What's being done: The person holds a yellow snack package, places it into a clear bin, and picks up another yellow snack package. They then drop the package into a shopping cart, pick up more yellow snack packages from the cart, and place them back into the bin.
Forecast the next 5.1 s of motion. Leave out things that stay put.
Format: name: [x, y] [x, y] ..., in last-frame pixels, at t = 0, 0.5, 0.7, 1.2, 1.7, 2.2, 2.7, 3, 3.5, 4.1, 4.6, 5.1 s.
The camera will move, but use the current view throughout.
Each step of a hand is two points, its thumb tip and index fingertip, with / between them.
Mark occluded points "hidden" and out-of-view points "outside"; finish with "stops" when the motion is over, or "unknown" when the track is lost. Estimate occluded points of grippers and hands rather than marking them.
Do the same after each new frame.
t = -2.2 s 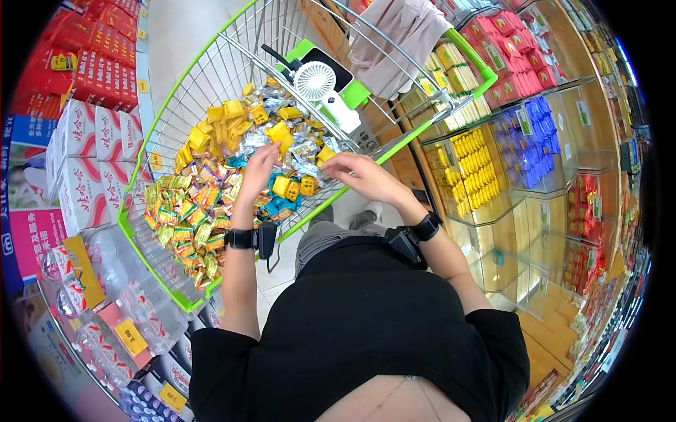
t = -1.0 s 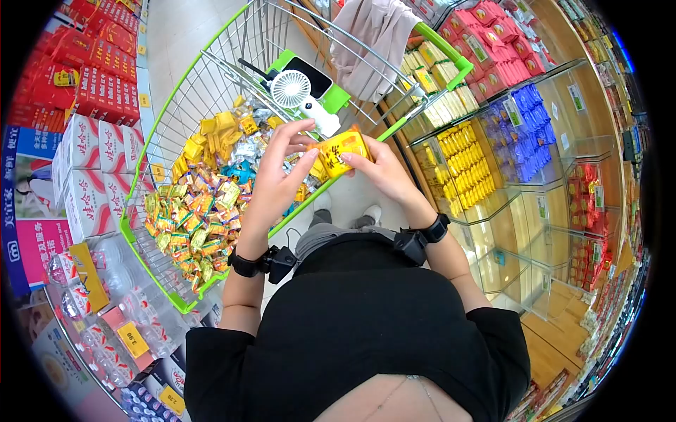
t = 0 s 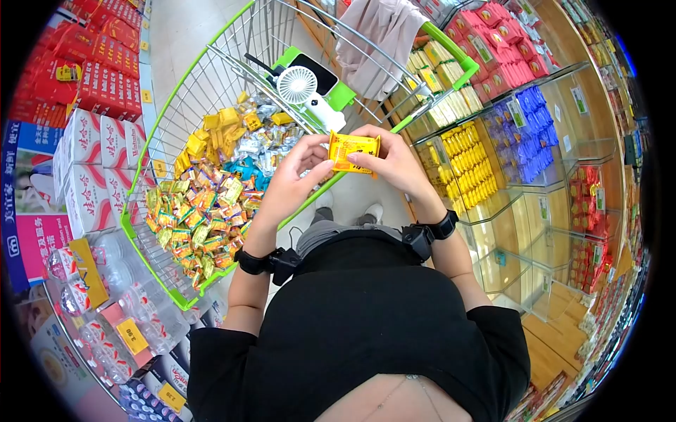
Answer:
yellow snack package: [354, 152] [338, 161] [332, 164] [327, 163] [332, 165] [343, 165] [353, 162] [358, 160] [381, 156] [432, 164] [490, 185] [514, 208]
yellow snack package: [274, 190] [274, 190] [274, 190] [274, 190] [282, 189] [276, 184] [221, 138] [218, 134] [363, 152] [579, 207] [598, 244] [602, 259]
left hand: [329, 161]/[330, 139] [256, 136]/[268, 135] [260, 149]/[264, 149] [279, 178]/[279, 179] [283, 191]/[280, 192] [277, 173]/[279, 178] [205, 146]/[218, 135] [191, 135]/[204, 124] [266, 147]/[284, 128] [416, 178]/[415, 135] [485, 195]/[493, 172] [504, 213]/[519, 194]
right hand: [351, 155]/[350, 140] [335, 163]/[336, 149] [329, 165]/[331, 152] [325, 165]/[327, 153] [329, 165]/[334, 155] [341, 166]/[344, 155] [351, 162]/[352, 152] [356, 161]/[356, 151] [380, 158]/[378, 146] [443, 156]/[428, 150] [507, 192]/[487, 179] [503, 220]/[510, 198]

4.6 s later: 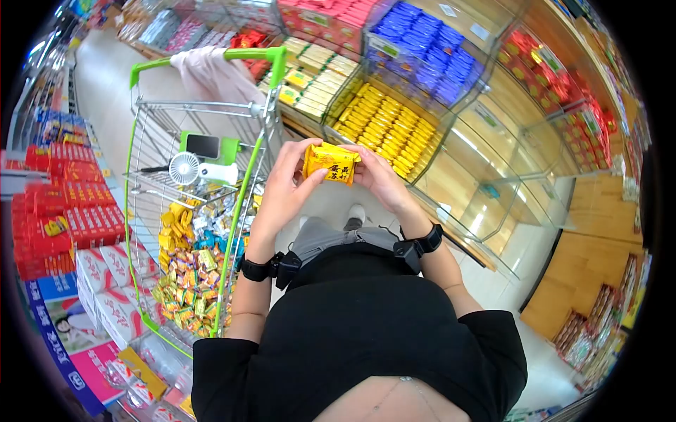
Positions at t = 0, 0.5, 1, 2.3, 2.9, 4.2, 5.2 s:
yellow snack package: [340, 152] [394, 154] [398, 117] [376, 91] [370, 93] [360, 94] [360, 94]
yellow snack package: [328, 166] [447, 157] [422, 98] [379, 64] [375, 63] [355, 62] [355, 71]
left hand: [324, 171]/[319, 142] [378, 168]/[385, 136] [383, 130]/[386, 107] [371, 96]/[365, 96] [366, 97]/[369, 98] [345, 108]/[350, 111] [349, 106]/[354, 110]
right hand: [363, 145]/[338, 147] [384, 176]/[388, 145] [394, 132]/[407, 113] [383, 100]/[386, 86] [379, 95]/[378, 83] [372, 87]/[366, 77] [368, 88]/[367, 81]

